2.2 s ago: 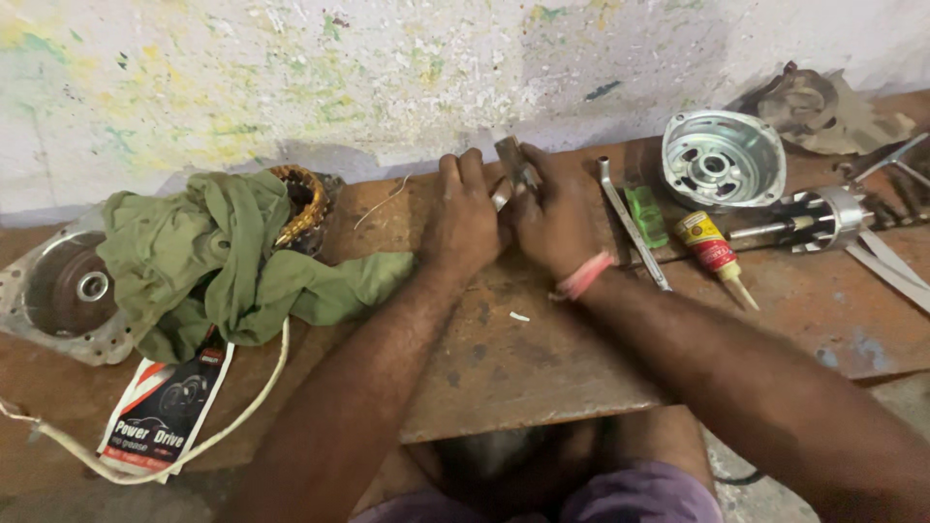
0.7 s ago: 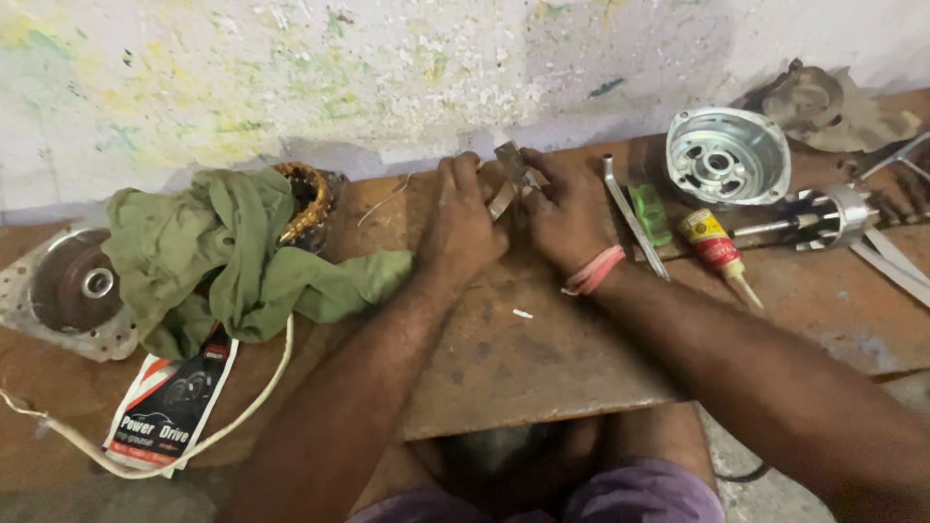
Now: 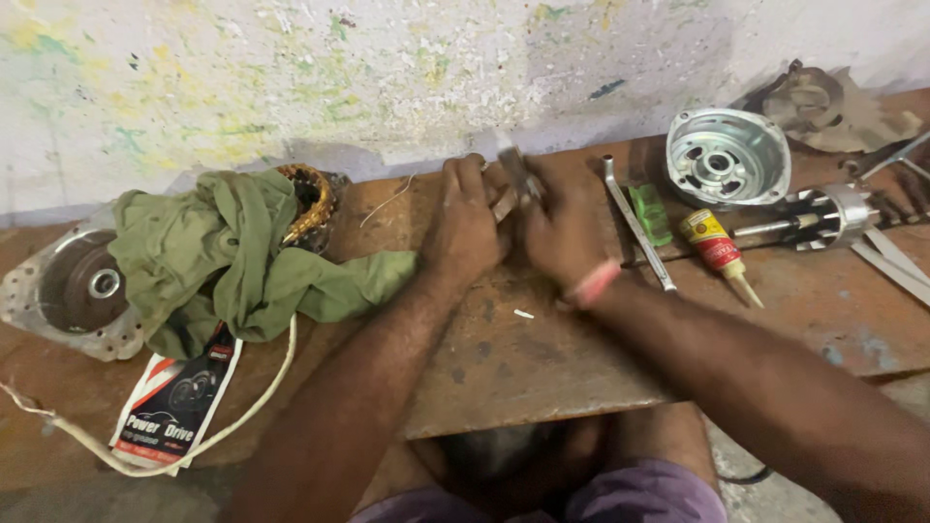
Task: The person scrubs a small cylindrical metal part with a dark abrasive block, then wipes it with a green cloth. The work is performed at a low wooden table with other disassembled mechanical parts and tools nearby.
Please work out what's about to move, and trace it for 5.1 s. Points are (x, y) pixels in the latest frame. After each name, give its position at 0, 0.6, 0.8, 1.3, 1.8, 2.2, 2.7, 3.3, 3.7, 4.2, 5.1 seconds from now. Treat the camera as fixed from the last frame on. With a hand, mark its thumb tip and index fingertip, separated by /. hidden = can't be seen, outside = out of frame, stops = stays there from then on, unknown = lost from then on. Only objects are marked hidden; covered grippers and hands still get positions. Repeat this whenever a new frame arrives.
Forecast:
small cylindrical metal part: (500, 198) (495, 195) (506, 192) (527, 177) (542, 163) (510, 213) (499, 206) (511, 204) (508, 197) stops
dark flat abrasive block: (516, 173) (559, 127) (571, 147) (576, 150) (593, 146) (550, 158) (530, 168) (529, 171) (524, 183) (520, 166) (524, 163)
left hand: (508, 211)/(477, 157) (510, 204)/(475, 151) (523, 204)/(488, 142) (542, 239)/(492, 118) (485, 195)/(475, 153) (513, 171)/(521, 176) (506, 168)/(504, 170) (511, 154)/(508, 153) (482, 140)/(474, 141) (480, 142)/(458, 129) (472, 136)/(474, 138)
right hand: (530, 203)/(527, 163) (555, 179)/(569, 134) (563, 180)/(555, 165) (536, 179)/(530, 188) (546, 165)/(543, 157) (522, 179)/(508, 187) (540, 187)/(546, 191) (538, 189)/(534, 147) (545, 199)/(533, 160) (533, 191)/(533, 150) (538, 197)/(534, 158)

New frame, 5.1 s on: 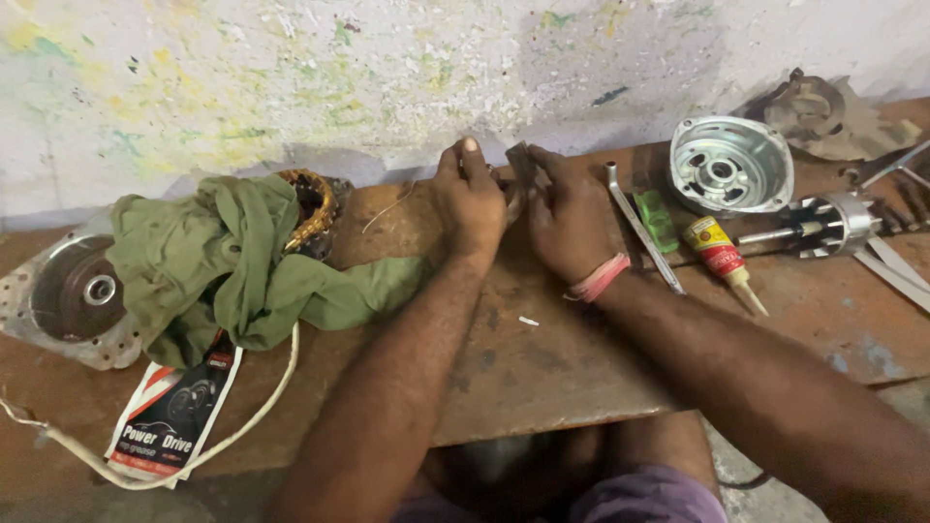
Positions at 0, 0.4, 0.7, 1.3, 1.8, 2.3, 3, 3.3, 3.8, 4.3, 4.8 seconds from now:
dark flat abrasive block: (525, 169) (529, 196) (528, 198) (527, 180) (521, 187) (527, 188) (565, 145) (553, 151) (546, 151) (554, 150) (531, 188)
left hand: (472, 141)/(474, 143) (468, 143)/(474, 146) (469, 145)/(477, 152) (469, 141)/(477, 148) (464, 143)/(472, 150) (468, 146)/(475, 149) (466, 140)/(480, 143) (494, 144)/(494, 129) (499, 153)/(507, 149) (484, 152)/(495, 157) (467, 152)/(464, 142)
right hand: (539, 203)/(535, 164) (538, 206)/(532, 161) (536, 204)/(533, 158) (529, 209)/(527, 168) (536, 205)/(534, 158) (540, 204)/(531, 168) (553, 194)/(549, 168) (535, 197)/(538, 180) (546, 195)/(548, 182) (542, 196)/(556, 148) (544, 201)/(535, 150)

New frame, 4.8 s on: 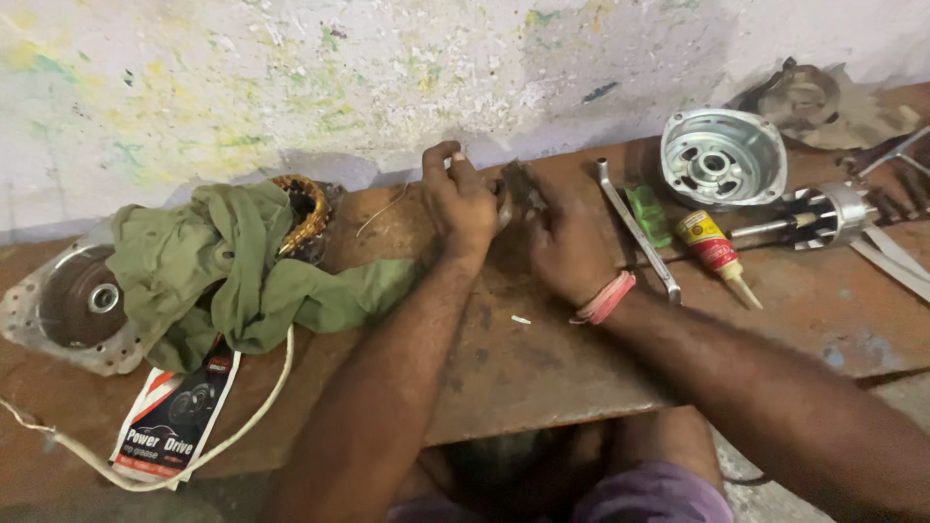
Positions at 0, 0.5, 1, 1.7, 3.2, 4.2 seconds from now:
dark flat abrasive block: (522, 189) (511, 166) (511, 197) (506, 189) (511, 183) (517, 178)

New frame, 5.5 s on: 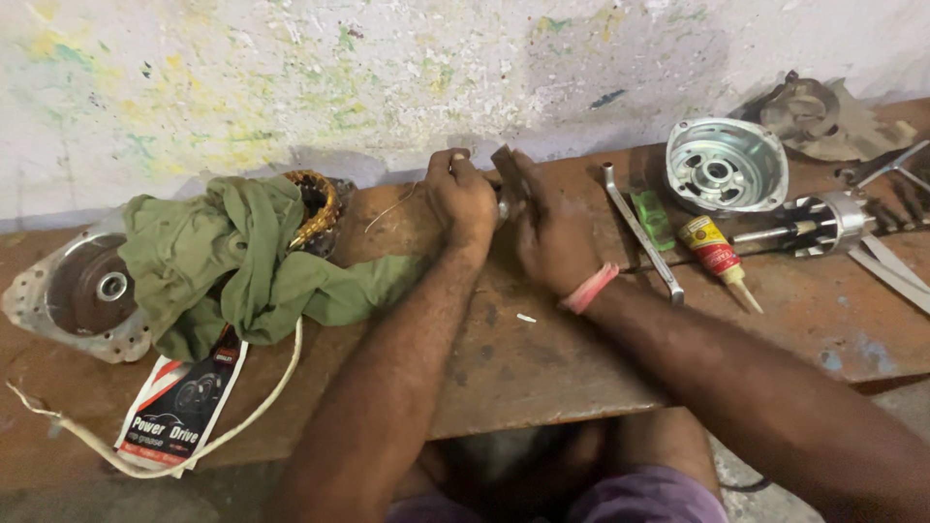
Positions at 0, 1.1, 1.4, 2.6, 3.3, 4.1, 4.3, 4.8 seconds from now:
dark flat abrasive block: (513, 171) (544, 157) (533, 168) (523, 187) (517, 199) (521, 171) (523, 187) (521, 162)
left hand: (458, 156)/(463, 153) (467, 147)/(480, 139) (469, 142)/(482, 131) (474, 151)/(472, 146) (468, 147)/(468, 143) (474, 153)/(480, 150) (471, 152)/(475, 147) (471, 151)/(473, 146)
right hand: (533, 214)/(521, 159) (537, 200)/(533, 179) (509, 227)/(511, 195) (539, 198)/(525, 156) (527, 203)/(510, 151) (534, 200)/(529, 150) stops

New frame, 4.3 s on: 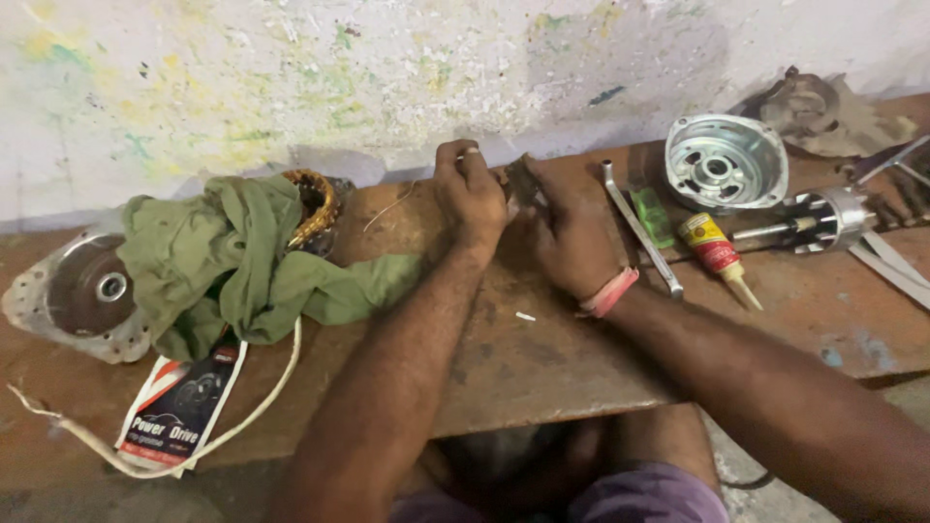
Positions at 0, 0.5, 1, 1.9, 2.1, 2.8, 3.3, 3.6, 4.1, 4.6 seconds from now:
dark flat abrasive block: (523, 185) (522, 159) (515, 190) (517, 185) (528, 163) (515, 198) (513, 171) (516, 163) (568, 127) (536, 155)
left hand: (471, 150)/(475, 144) (471, 149)/(473, 144) (469, 146)/(472, 143) (470, 151)/(476, 149) (470, 149)/(474, 144) (468, 146)/(474, 145) (468, 151)/(477, 151) (472, 151)/(481, 149) (459, 141)/(473, 138) (473, 134)/(486, 124)
right hand: (533, 198)/(523, 142) (530, 198)/(527, 147) (526, 212)/(515, 161) (541, 203)/(519, 143) (542, 201)/(532, 146) (533, 215)/(511, 161) (533, 212)/(515, 153) (532, 202)/(518, 147) (560, 174)/(566, 127) (504, 238)/(513, 159)

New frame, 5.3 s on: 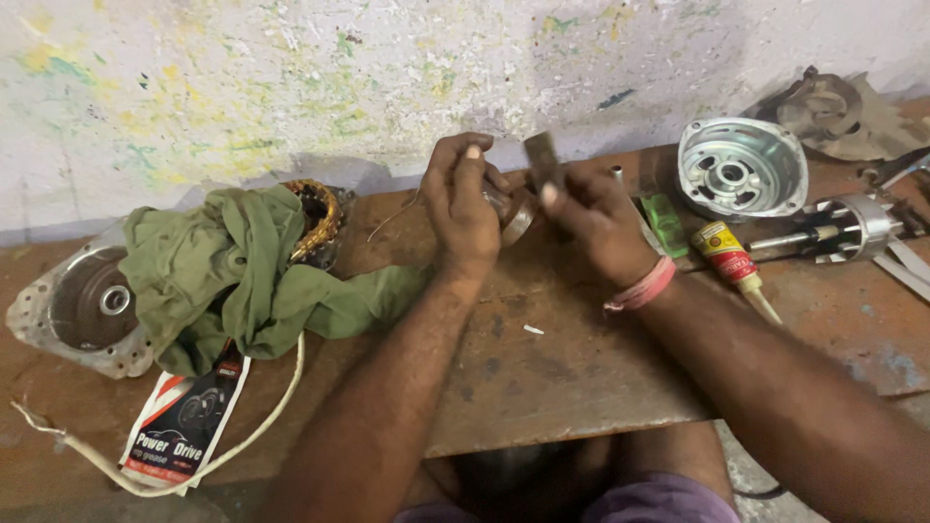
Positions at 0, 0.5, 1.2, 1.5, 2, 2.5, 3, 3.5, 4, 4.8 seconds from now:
small cylindrical metal part: (510, 211) (516, 201) (521, 198) (528, 202) (519, 201) (508, 212) (514, 202) (520, 192) (520, 196) hidden
dark flat abrasive block: (545, 163) (538, 173) (545, 169) (542, 174) (535, 182) (514, 203) (525, 202) (528, 169) (533, 175) (529, 196)
left hand: (473, 153)/(490, 145) (501, 175)/(498, 161) (513, 177)/(503, 152) (509, 167)/(498, 150) (494, 163)/(496, 154) (482, 160)/(486, 152) stops
right hand: (537, 198)/(525, 189) (506, 241)/(528, 193) (527, 216)/(540, 179) (565, 197)/(562, 158) (554, 208)/(543, 170) (529, 228)/(516, 186) (542, 218)/(523, 173) (543, 195)/(534, 152) (547, 205)/(537, 159) (547, 214)/(533, 171)

